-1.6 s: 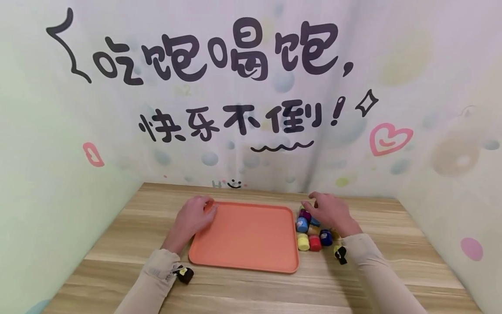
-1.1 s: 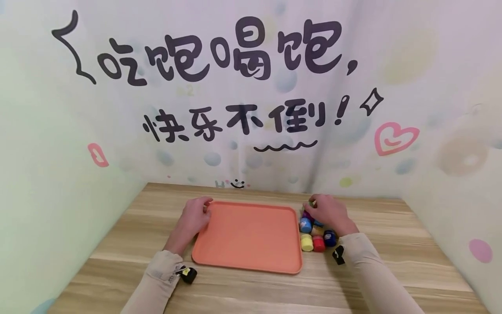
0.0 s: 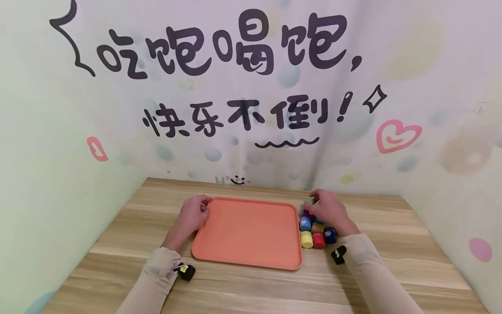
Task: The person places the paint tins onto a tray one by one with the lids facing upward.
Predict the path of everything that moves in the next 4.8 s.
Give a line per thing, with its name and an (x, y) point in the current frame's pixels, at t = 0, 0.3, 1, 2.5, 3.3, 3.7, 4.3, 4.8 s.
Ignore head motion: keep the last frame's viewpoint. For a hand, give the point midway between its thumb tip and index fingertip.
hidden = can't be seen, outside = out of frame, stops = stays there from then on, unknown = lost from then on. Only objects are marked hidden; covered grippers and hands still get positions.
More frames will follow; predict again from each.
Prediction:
paint tin with green lid: (307, 206) (308, 200) (296, 199) (265, 202) (253, 203) (248, 202) (242, 203) (240, 203)
right hand: (305, 201) (304, 199) (292, 198) (263, 201) (252, 203) (246, 203) (243, 198) (242, 200)

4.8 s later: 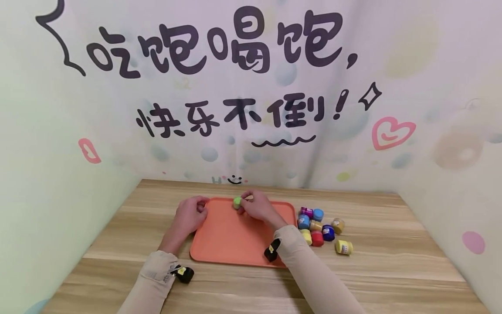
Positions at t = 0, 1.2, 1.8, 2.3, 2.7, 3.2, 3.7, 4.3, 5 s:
paint tin with purple lid: (307, 212) (307, 212) (307, 212) (307, 212) hidden hidden hidden (308, 204) (302, 201)
right hand: (239, 200) (247, 197) (274, 192) (293, 197) (299, 201) (301, 207) (300, 209) (302, 205) (298, 200)

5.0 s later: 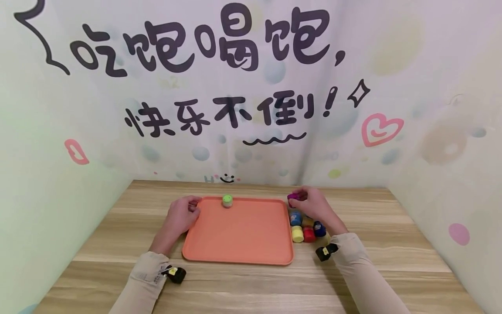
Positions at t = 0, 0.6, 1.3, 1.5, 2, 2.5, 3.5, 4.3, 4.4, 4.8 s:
paint tin with purple lid: (293, 198) (282, 198) (267, 202) (264, 202) (254, 202) (245, 202) (238, 201) stops
right hand: (290, 198) (279, 198) (264, 201) (260, 201) (252, 202) (243, 202) (238, 202) (237, 200) (239, 200) (247, 201)

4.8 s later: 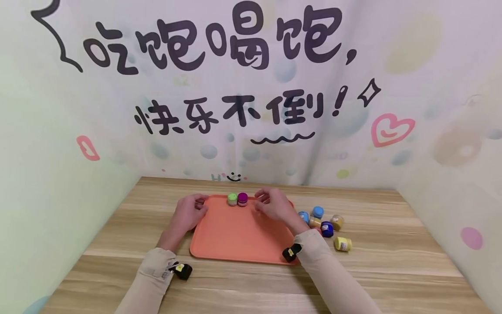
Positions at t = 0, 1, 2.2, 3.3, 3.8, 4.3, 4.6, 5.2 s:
paint tin with light blue lid: (317, 212) (317, 212) (317, 212) (317, 210) (313, 207) (307, 204) (303, 203) (291, 202)
right hand: (254, 200) (283, 200) (311, 206) (313, 208) (310, 203) (305, 201) (300, 201) (287, 200)

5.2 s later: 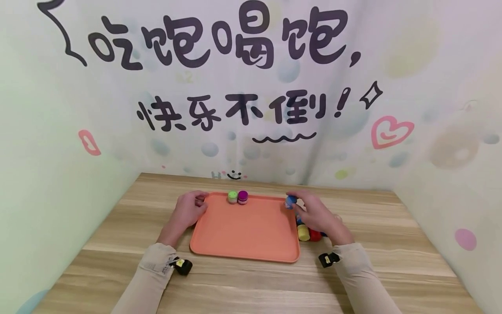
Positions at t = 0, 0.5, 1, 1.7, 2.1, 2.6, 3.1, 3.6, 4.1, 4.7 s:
paint tin with light blue lid: (291, 201) (280, 202) (273, 201) (266, 200) (263, 198) (258, 199) (255, 199) stops
right hand: (288, 199) (276, 199) (271, 198) (264, 197) (260, 196) (255, 197) (251, 197) (250, 197) (248, 196) (257, 197)

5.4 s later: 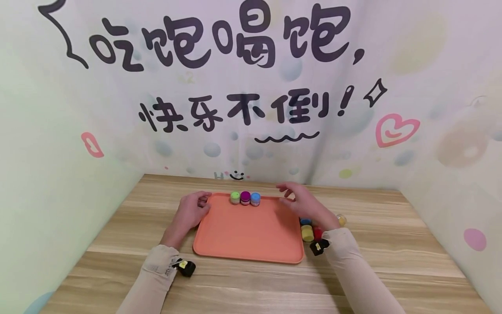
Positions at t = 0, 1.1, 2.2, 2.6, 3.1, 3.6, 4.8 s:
paint tin with light blue lid: (305, 222) (305, 222) (305, 222) (306, 216) (305, 210) (304, 207) (283, 205)
right hand: (277, 194) (295, 205) (301, 213) (301, 212) (301, 207) (298, 204) (277, 203)

